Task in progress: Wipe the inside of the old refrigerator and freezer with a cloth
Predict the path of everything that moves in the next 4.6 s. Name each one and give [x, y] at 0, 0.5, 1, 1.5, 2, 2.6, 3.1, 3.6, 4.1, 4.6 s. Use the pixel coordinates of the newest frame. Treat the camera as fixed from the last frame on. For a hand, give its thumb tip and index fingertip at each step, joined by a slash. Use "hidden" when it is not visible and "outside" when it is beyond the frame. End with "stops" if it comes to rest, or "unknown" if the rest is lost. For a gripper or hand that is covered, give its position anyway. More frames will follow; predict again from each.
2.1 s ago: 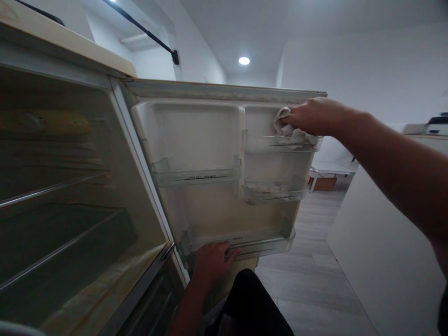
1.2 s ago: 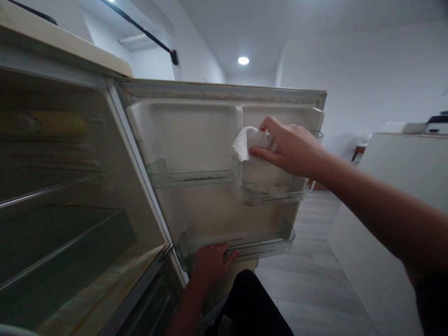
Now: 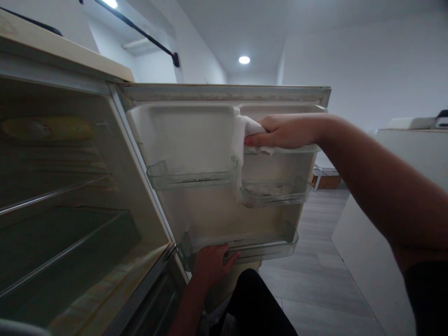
white cleaning cloth: [246, 135] [305, 136] [249, 164] [245, 153] [285, 147] [316, 145] [294, 168] [245, 170] [297, 164] [278, 196]
left hand: [238, 253]/[227, 258] [238, 253]/[228, 257] [238, 253]/[227, 257] [237, 254]/[227, 257] [238, 253]/[228, 256] [238, 251]/[227, 255] [238, 252]/[228, 254] [238, 252]/[228, 254] [238, 252]/[227, 256] [235, 252]/[228, 238]
right hand: [245, 143]/[254, 151] [300, 142]/[318, 144] [253, 174]/[247, 130] [257, 158]/[238, 133] [294, 155]/[285, 138] [314, 169]/[312, 154] [299, 166]/[293, 167] [246, 165]/[245, 169] [296, 161]/[294, 163] [266, 198]/[267, 184]

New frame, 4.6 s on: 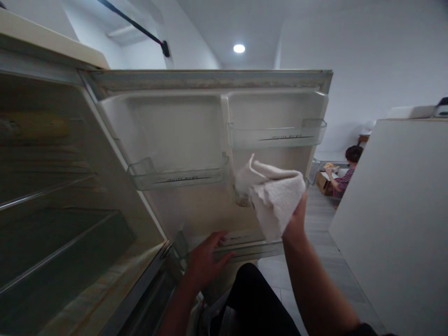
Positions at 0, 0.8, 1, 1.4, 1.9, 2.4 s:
white cleaning cloth: [273, 194] [231, 270] [229, 268] [207, 263] [206, 249] [213, 251]
left hand: [231, 250]/[224, 236] [219, 277]/[219, 253] [224, 279]/[224, 251] [202, 251]/[200, 260] [213, 248]/[212, 261] [217, 250]/[218, 239]
right hand: [260, 197]/[261, 181] [221, 277]/[228, 275] [223, 267]/[234, 271] [221, 255]/[232, 261] [204, 282]/[204, 261] [218, 251]/[212, 264]

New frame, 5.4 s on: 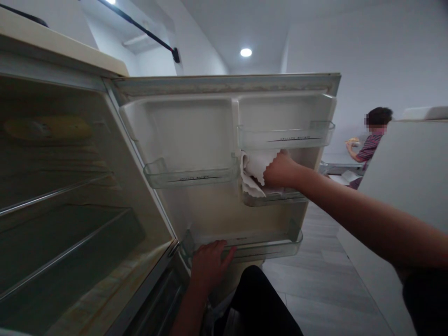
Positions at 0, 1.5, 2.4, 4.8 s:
white cleaning cloth: hidden [265, 175] [294, 179] [251, 193]

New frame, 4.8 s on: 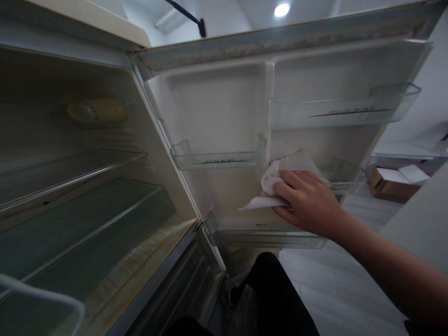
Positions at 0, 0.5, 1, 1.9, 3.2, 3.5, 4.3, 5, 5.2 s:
white cleaning cloth: [277, 182] [275, 187] [272, 185] [284, 160] [329, 177] [313, 178] [314, 189] [207, 182] [228, 178]
refrigerator door with clear shelves: [260, 149] [260, 149] [257, 148] [251, 144] [254, 145] [254, 144] [255, 144] [256, 144] [259, 148]
right hand: [276, 200]/[281, 195] [280, 201]/[281, 193] [266, 196]/[264, 172] [278, 171]/[274, 152] [336, 171]/[330, 162] [319, 174]/[318, 165] [311, 194]/[311, 186] [215, 189]/[212, 179] [230, 188]/[225, 174]

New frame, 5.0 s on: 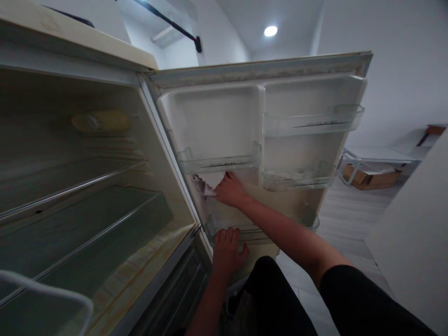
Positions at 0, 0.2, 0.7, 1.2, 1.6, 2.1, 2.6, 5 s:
white cleaning cloth: [205, 188] [225, 184] [211, 197] [264, 201] [294, 198] [257, 204] [215, 206] [257, 221]
refrigerator door with clear shelves: [251, 152] [254, 155] [257, 155] [260, 154] [260, 154] [259, 152] [258, 152] [262, 152]
left hand: [243, 243]/[239, 233] [243, 244]/[239, 235] [244, 244]/[240, 236] [244, 244]/[240, 234] [244, 243]/[241, 234] [246, 240]/[242, 230] [247, 239]/[243, 233] [234, 242]/[227, 227]
right hand: [213, 195]/[209, 185] [227, 193]/[222, 180] [219, 208]/[211, 201] [278, 207]/[271, 207] [303, 200]/[297, 193] [261, 205]/[257, 205] [215, 211]/[213, 210] [256, 221]/[253, 222]

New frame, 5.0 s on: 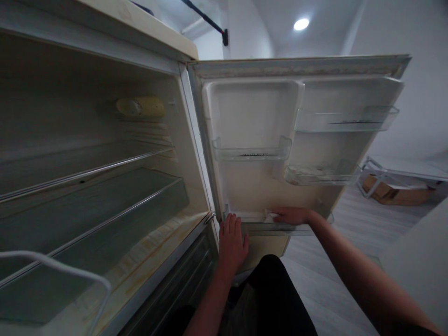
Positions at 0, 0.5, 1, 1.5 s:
white cleaning cloth: [270, 217] [245, 257] [250, 258] [245, 259]
left hand: [246, 234]/[241, 218] [243, 243]/[240, 236] [244, 244]/[242, 241] [241, 244]/[241, 243]
right hand: [269, 217]/[266, 218] [245, 247]/[245, 242] [254, 240]/[258, 241] [249, 245]/[249, 246]

